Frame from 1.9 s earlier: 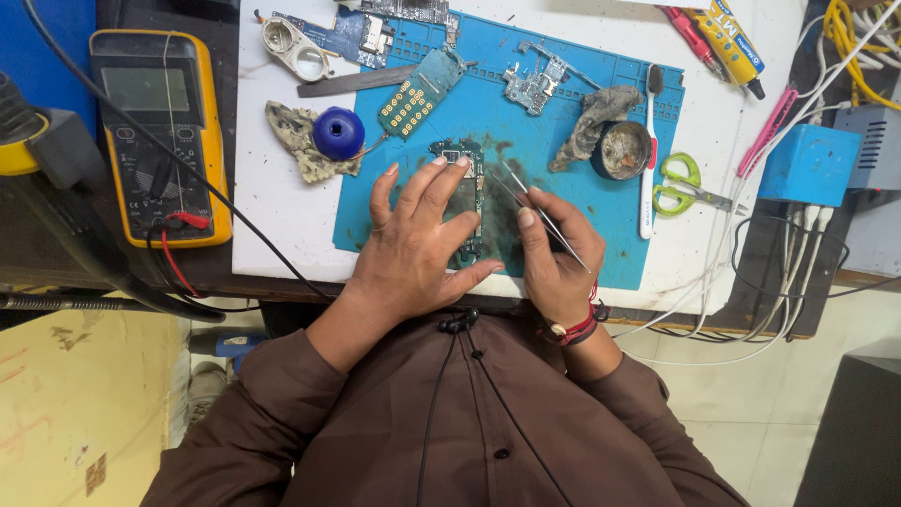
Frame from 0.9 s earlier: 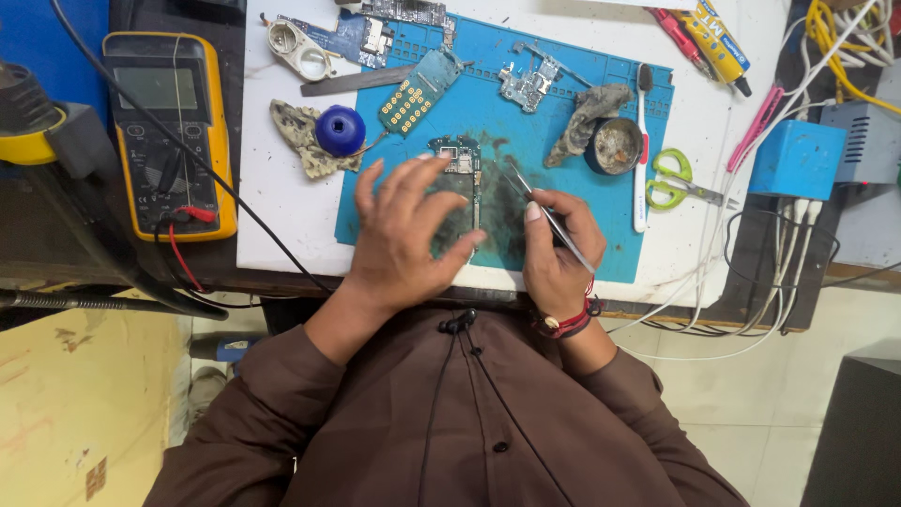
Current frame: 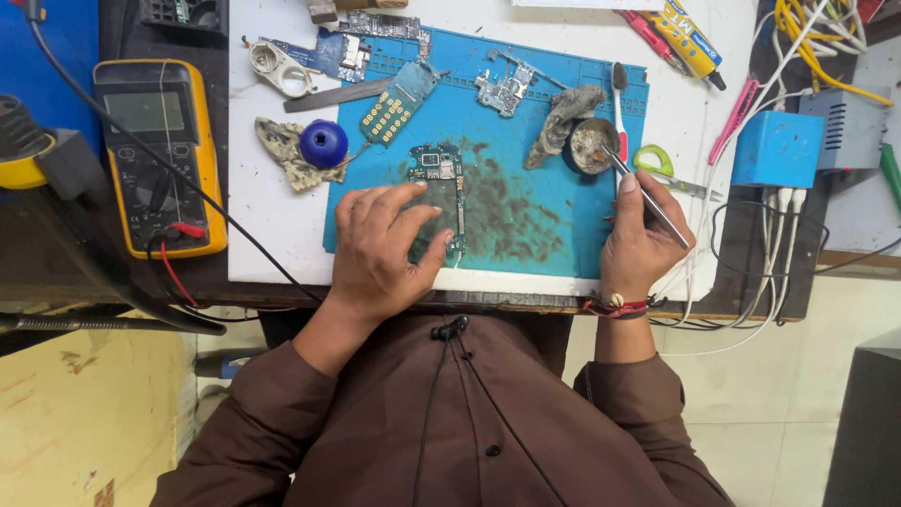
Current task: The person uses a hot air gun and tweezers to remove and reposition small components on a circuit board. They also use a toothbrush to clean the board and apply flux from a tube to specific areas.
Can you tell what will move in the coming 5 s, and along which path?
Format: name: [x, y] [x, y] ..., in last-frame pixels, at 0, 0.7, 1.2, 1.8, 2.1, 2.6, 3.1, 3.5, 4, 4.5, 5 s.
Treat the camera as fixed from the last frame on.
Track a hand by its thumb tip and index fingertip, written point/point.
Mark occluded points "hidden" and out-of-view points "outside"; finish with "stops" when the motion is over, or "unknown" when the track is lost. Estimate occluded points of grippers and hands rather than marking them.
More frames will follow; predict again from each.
metal tweezers: [648, 199] [641, 194] [640, 190] [642, 188] [637, 186] [641, 192] [510, 237] [505, 238] [505, 236] [506, 234] [518, 225]
right hand: [630, 184]/[640, 172] [627, 180]/[638, 165] [624, 178]/[636, 163] [626, 179]/[641, 162] [619, 175]/[633, 160] [627, 182]/[640, 165] [491, 233]/[498, 217] [486, 236]/[495, 216] [481, 233]/[495, 209] [484, 230]/[497, 210] [500, 220]/[505, 205]

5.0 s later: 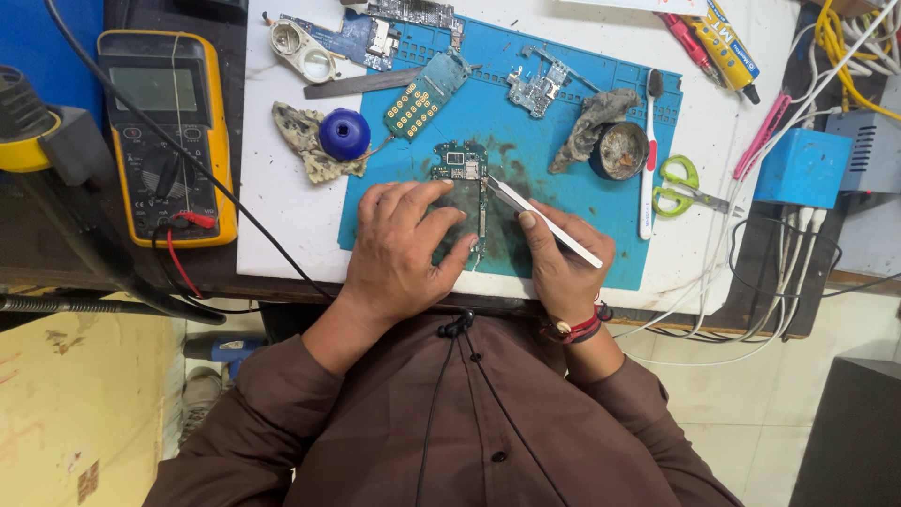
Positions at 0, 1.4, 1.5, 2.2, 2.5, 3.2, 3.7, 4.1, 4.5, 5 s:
metal tweezers: [545, 223] [549, 220] [548, 219] [553, 224] [526, 246] [534, 242] [517, 238] [510, 234] stops
right hand: [527, 216]/[533, 200] [533, 211]/[533, 200] [531, 210]/[534, 198] [536, 219]/[540, 201] [513, 244]/[519, 224] [523, 236]/[523, 216] [513, 249]/[513, 232] [512, 260]/[504, 242] [511, 262]/[500, 242] [507, 263]/[496, 246]

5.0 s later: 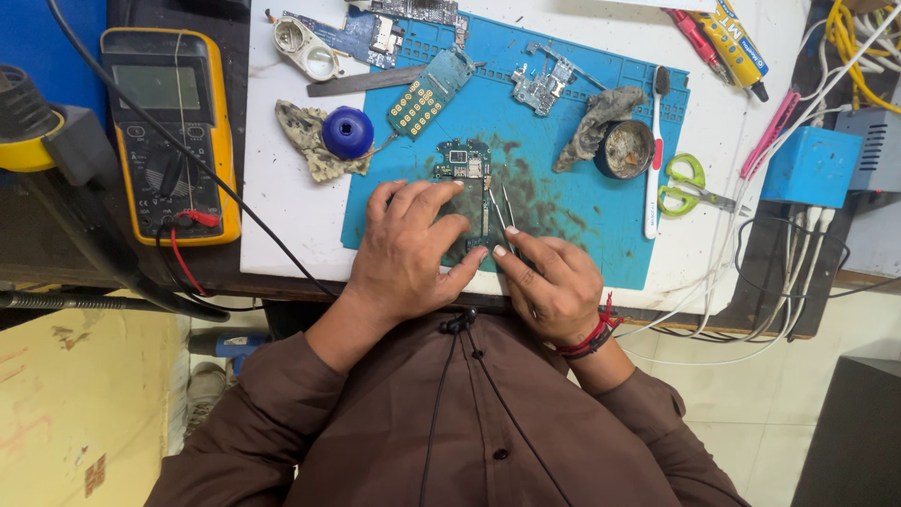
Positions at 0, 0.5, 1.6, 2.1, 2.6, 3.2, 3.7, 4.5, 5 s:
metal tweezers: [507, 237] [505, 239] [579, 258] [444, 256] [404, 234] [581, 219] [552, 225] stops
black and yellow hot air gun: [28, 154] [28, 154] [11, 114] [469, 244] [426, 243] [413, 186] [418, 194] stops
left hand: [480, 251]/[458, 232] [481, 255]/[460, 233] [74, 248]/[72, 224] [407, 313]/[373, 287] [383, 362]/[322, 241] [377, 133]/[372, 156] [369, 156]/[377, 172] [377, 158]/[384, 175] [377, 158]/[381, 173]
right hand: [509, 264]/[498, 247] [509, 267]/[497, 250] [562, 270]/[564, 248] [437, 290]/[427, 281] [396, 285]/[385, 273] [566, 212]/[568, 185] [537, 214]/[542, 200] stops

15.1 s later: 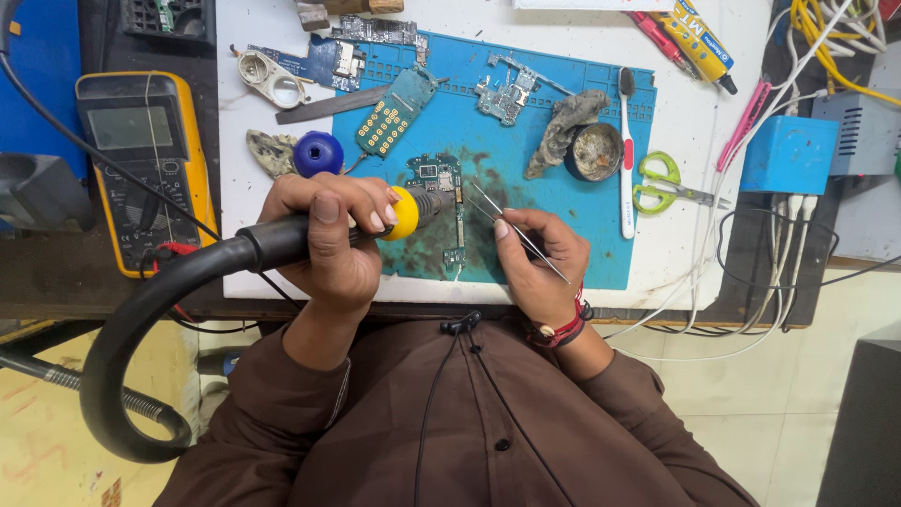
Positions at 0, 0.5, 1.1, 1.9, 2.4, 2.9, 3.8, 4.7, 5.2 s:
black and yellow hot air gun: [374, 218] [376, 219] [375, 220] [375, 220] [375, 220] [374, 220] hidden outside outside

